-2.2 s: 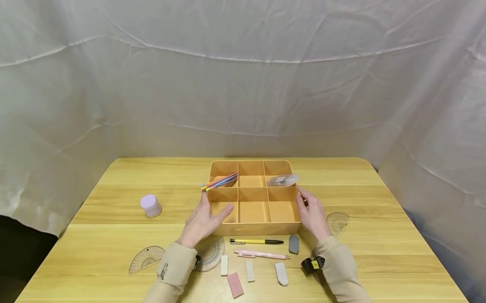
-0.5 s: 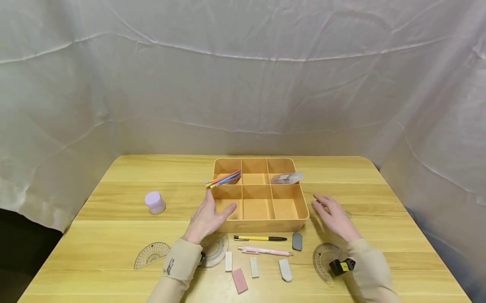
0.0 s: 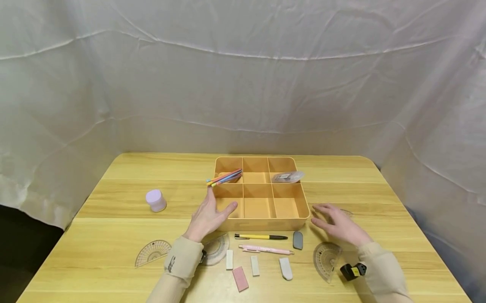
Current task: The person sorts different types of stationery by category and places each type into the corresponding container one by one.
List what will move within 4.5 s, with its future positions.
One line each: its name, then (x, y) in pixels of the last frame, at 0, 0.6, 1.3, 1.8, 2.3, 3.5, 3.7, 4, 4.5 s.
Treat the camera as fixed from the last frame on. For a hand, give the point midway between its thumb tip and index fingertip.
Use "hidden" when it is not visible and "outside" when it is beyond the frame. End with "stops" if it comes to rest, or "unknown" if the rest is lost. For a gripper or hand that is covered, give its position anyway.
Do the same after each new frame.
light pink pen: (267, 249) (267, 249) (267, 249) (267, 249) (265, 250) (264, 249) (264, 248) (264, 244) (276, 229)
right hand: (314, 212) (306, 232) (296, 242) (277, 252) (263, 254) (260, 250) (260, 249) (258, 244) (266, 228)

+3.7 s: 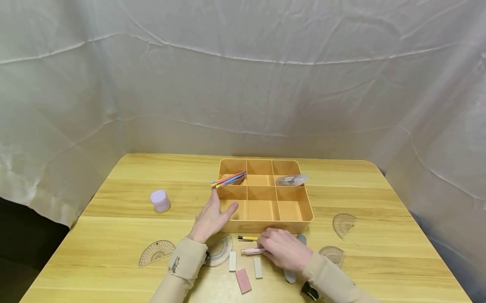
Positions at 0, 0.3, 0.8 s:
light pink pen: (267, 251) (267, 246) (280, 232)
right hand: (263, 251) (261, 246) (271, 230)

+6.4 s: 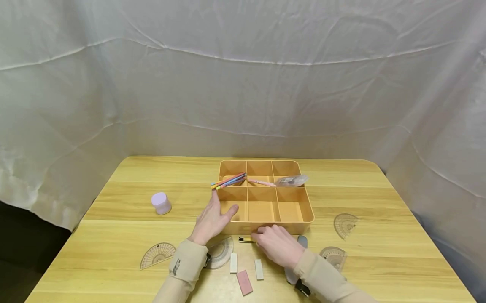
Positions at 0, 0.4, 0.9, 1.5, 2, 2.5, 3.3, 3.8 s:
yellow and black pen: (265, 241) (265, 241) (264, 242) (262, 239) (265, 232) (277, 213) (291, 188) hidden
right hand: (257, 241) (256, 241) (254, 241) (253, 240) (256, 235) (272, 214) (291, 188) unknown

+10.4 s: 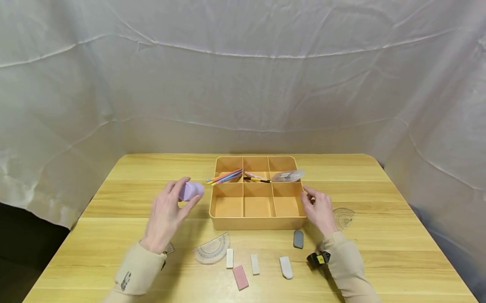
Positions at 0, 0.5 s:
lavender cylindrical pencil sharpener: (191, 191) (217, 197)
left hand: (197, 189) (218, 193)

